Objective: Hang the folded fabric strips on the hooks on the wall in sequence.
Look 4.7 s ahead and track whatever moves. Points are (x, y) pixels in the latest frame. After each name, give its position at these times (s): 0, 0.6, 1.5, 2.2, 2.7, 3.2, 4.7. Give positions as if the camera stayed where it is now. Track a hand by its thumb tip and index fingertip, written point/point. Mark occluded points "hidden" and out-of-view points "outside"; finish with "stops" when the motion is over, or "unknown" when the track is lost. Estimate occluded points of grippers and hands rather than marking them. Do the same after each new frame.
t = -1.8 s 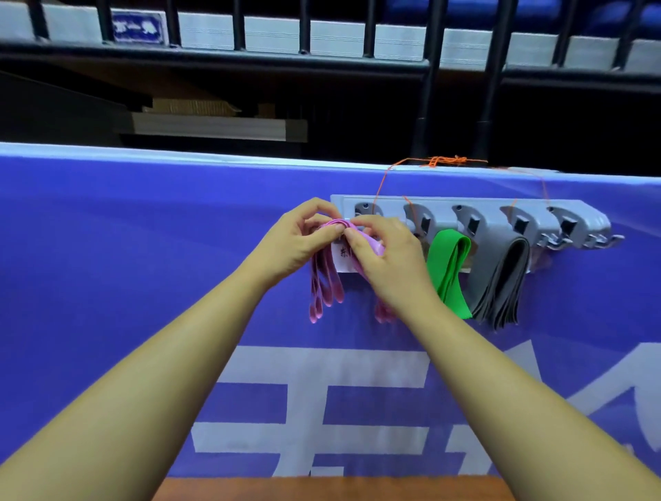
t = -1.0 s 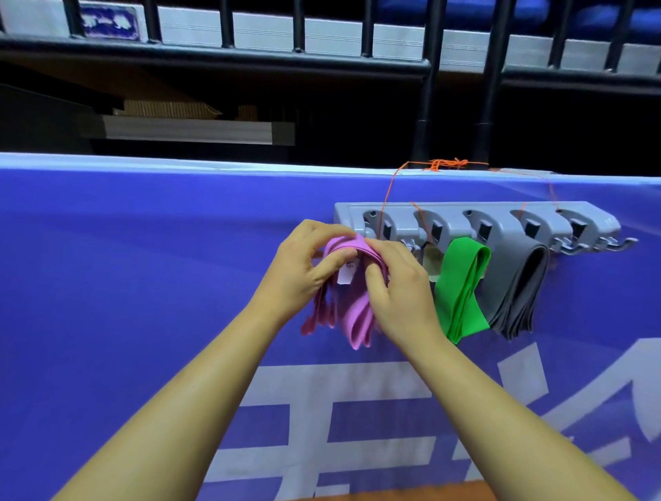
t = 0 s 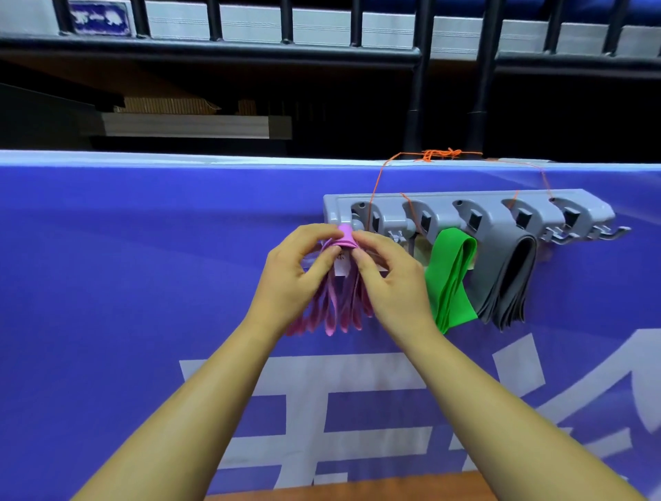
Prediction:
blue folded fabric strips: hidden hidden outside outside outside outside (624, 233)
left hand: (336, 247)/(343, 230) (300, 301)/(303, 292) outside outside outside outside (643, 250)/(620, 237)
right hand: (356, 250)/(353, 231) (370, 335)/(373, 306) outside outside outside outside outside/(654, 231)

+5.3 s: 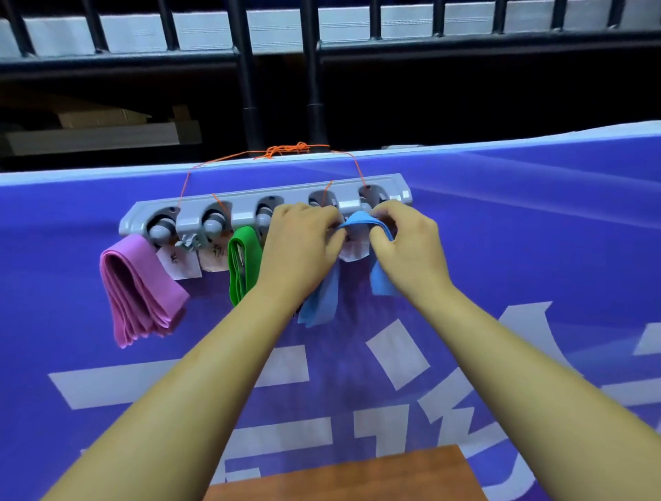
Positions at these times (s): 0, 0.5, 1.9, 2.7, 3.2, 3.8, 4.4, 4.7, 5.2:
blue folded fabric strips: (359, 221) (358, 216) (357, 267) stops
left hand: (343, 227)/(338, 224) (339, 220)/(339, 215) (355, 229)/(355, 222) (361, 424)/(361, 412) outside outside outside outside outside
right hand: (379, 230)/(370, 219) (382, 221)/(376, 210) (369, 231)/(363, 223) (415, 419)/(415, 406) outside outside outside outside outside

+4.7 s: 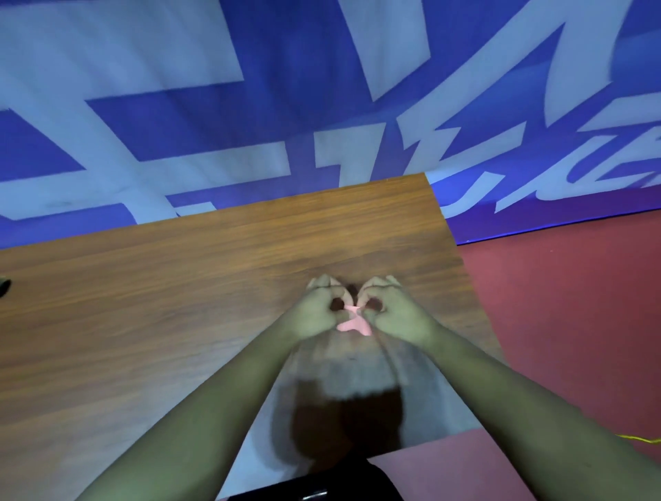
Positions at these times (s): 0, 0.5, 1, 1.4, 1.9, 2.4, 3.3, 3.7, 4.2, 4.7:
salmon pink folded fabric strips: (354, 320) (9, 343) hidden hidden hidden hidden hidden hidden hidden hidden
left hand: (351, 317)/(352, 309) (184, 277)/(175, 240) unknown
right hand: (363, 311)/(359, 313) (210, 241)/(206, 247) unknown

